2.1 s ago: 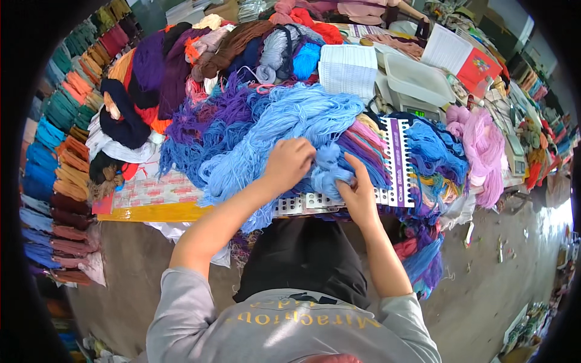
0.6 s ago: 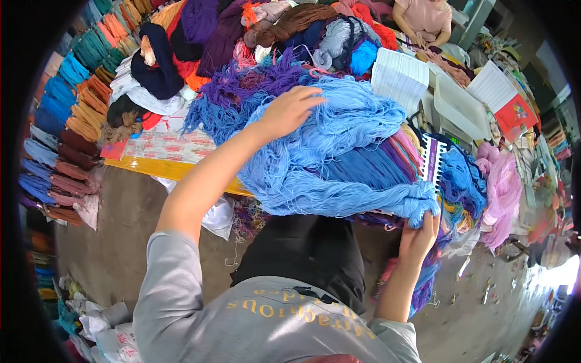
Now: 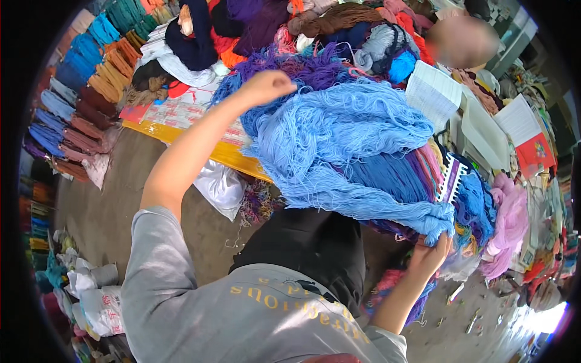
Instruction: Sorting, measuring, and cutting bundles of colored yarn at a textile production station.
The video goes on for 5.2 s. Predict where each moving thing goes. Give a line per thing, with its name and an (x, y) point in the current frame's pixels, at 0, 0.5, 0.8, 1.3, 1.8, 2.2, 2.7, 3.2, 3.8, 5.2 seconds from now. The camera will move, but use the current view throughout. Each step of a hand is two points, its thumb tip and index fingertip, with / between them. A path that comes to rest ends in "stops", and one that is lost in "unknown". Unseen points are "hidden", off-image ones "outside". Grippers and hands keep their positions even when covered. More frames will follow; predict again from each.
small knotted light blue yarn bundle: (419, 216) (422, 218) (423, 217) (424, 219) (423, 227) (410, 229) (373, 222) (375, 242) (506, 270) (522, 235)
left hand: (296, 90)/(289, 88) (254, 73)/(260, 78) (251, 89)/(258, 98) (266, 259)/(274, 251) (338, 94)/(330, 91) (299, 49)/(310, 53) (251, 104)/(263, 123) (344, 143)/(344, 154) (392, 186)/(384, 190) (359, 113)/(367, 107)
right hand: (443, 234)/(448, 223) (445, 232)/(450, 221) (446, 233)/(451, 222) (446, 236)/(451, 225) (443, 242)/(452, 228) (425, 236)/(432, 225) (386, 225)/(388, 210) (384, 239)/(386, 224) (543, 281)/(546, 276) (541, 221)/(546, 223)

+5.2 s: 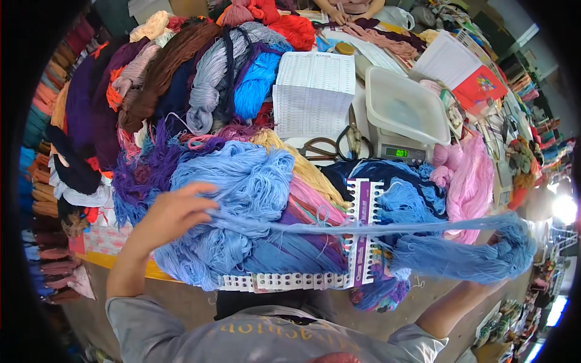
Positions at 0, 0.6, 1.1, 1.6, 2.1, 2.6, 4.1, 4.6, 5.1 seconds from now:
small knotted light blue yarn bundle: (477, 252) (460, 287) (363, 289) (424, 265) (453, 258) (450, 252) (515, 241) (502, 120) (471, 55)
left hand: (205, 219)/(211, 205) (70, 268)/(87, 262) (327, 302)/(338, 294) (303, 288)/(325, 281) (213, 213)/(221, 199) (236, 225)/(243, 213) (301, 244)/(308, 235) (231, 223)/(233, 217) (242, 220)/(243, 216)
right hand: (504, 233)/(514, 224) (482, 259)/(497, 239) (340, 292)/(333, 269) (442, 275)/(459, 260) (492, 270)/(503, 256) (474, 267)/(487, 246) (575, 212)/(566, 177) unknown

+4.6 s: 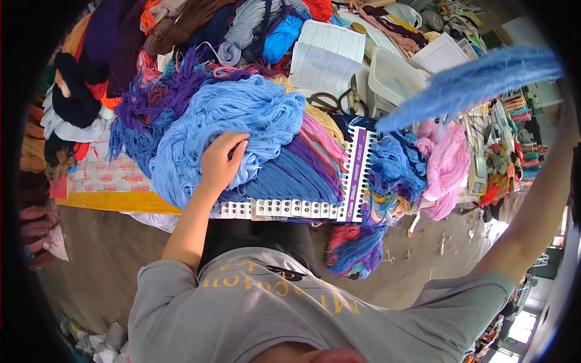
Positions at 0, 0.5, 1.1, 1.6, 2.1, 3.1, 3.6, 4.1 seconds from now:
small knotted light blue yarn bundle: (477, 99) (461, 53) (396, 83) (400, 87) (400, 87) (485, 113) (475, 151) (442, 147)
left hand: (242, 144)/(246, 138) (249, 146)/(252, 142) (238, 150)/(241, 146) (238, 150)/(242, 145) (237, 150)/(241, 145) (236, 149)/(240, 145) (238, 149)/(240, 144) (259, 155)/(262, 138)

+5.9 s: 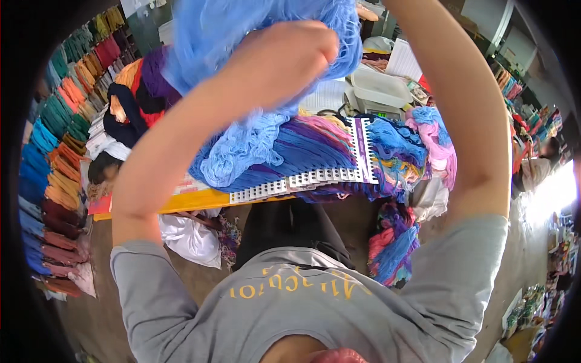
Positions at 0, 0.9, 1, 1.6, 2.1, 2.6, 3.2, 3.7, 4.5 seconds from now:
large light blue yarn hank: (254, 41) (304, 55) (304, 55) (317, 53) (310, 94) (363, 36) (418, 54) (428, 99) (434, 211)
left hand: (316, 59)/(324, 55) (215, 41)/(218, 30) (215, 42)/(219, 31) (245, 18)/(251, 9) outside (331, 40)/(343, 27) (394, 55)/(406, 41) (375, 14)/outside (425, 148)/(433, 176)
right hand: outside (391, 45)/(391, 33) (393, 45)/(392, 32) (408, 66)/(409, 49) (427, 47)/(438, 36) outside (475, 30)/(470, 8) (515, 159)/(524, 146) (459, 208)/(473, 166)

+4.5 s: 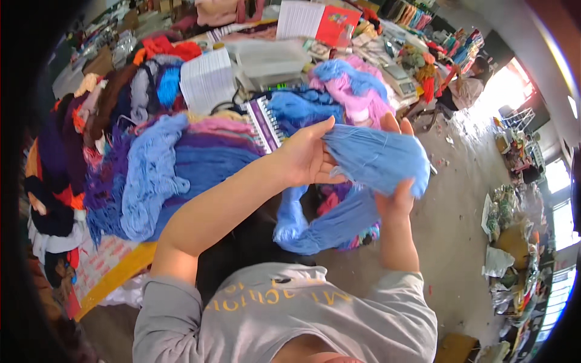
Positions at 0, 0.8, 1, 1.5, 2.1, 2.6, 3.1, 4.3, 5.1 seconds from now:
large light blue yarn hank: (368, 172) (341, 169) (335, 176) (322, 171) (297, 214) (277, 231) (278, 231) (243, 222) (256, 224)
large black-handled scissors: (242, 95) (242, 95) (242, 95) (242, 95) (242, 95) (242, 95) (249, 97) (301, 208) (286, 237)
left hand: (333, 117)/(354, 145) (313, 183)/(312, 179) (287, 174)/(287, 173) (286, 184)/(284, 179) (300, 180)/(306, 168) (297, 243)/(293, 259) (285, 253)/(289, 253) (232, 212)/(239, 227) (269, 236)/(258, 246)
right hand: (400, 184)/(402, 120) (389, 151)/(364, 129) (388, 151)/(366, 133) (371, 155)/(355, 140) (297, 210)/(284, 218) (277, 148)/(275, 150) (249, 107)/(258, 97) (302, 219)/(291, 219) (283, 248)/(281, 247)

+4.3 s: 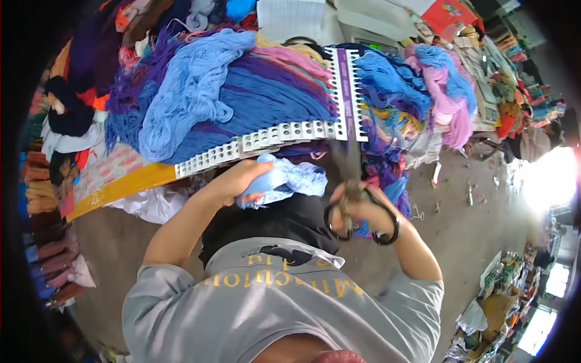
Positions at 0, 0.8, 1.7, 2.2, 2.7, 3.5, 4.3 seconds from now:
large light blue yarn hank: (280, 180) (294, 190) (304, 197) (322, 204) (206, 226) (197, 211) (156, 218)
large black-handled scissors: (356, 195) (320, 214) (334, 223) (356, 228) (378, 208) (329, 243) (247, 224)
left hand: (271, 164)/(273, 184) (305, 210)/(287, 213) (311, 231)/(292, 228) (329, 237)/(317, 227) (46, 235)/(47, 230) (47, 223)/(49, 231) (59, 230)/(63, 236)
right hand: (351, 208)/(337, 201) (312, 224)/(310, 221) (323, 232)/(326, 232) (342, 229)/(340, 229) (367, 205)/(371, 202) (335, 250)/(334, 239) (255, 232)/(256, 223)

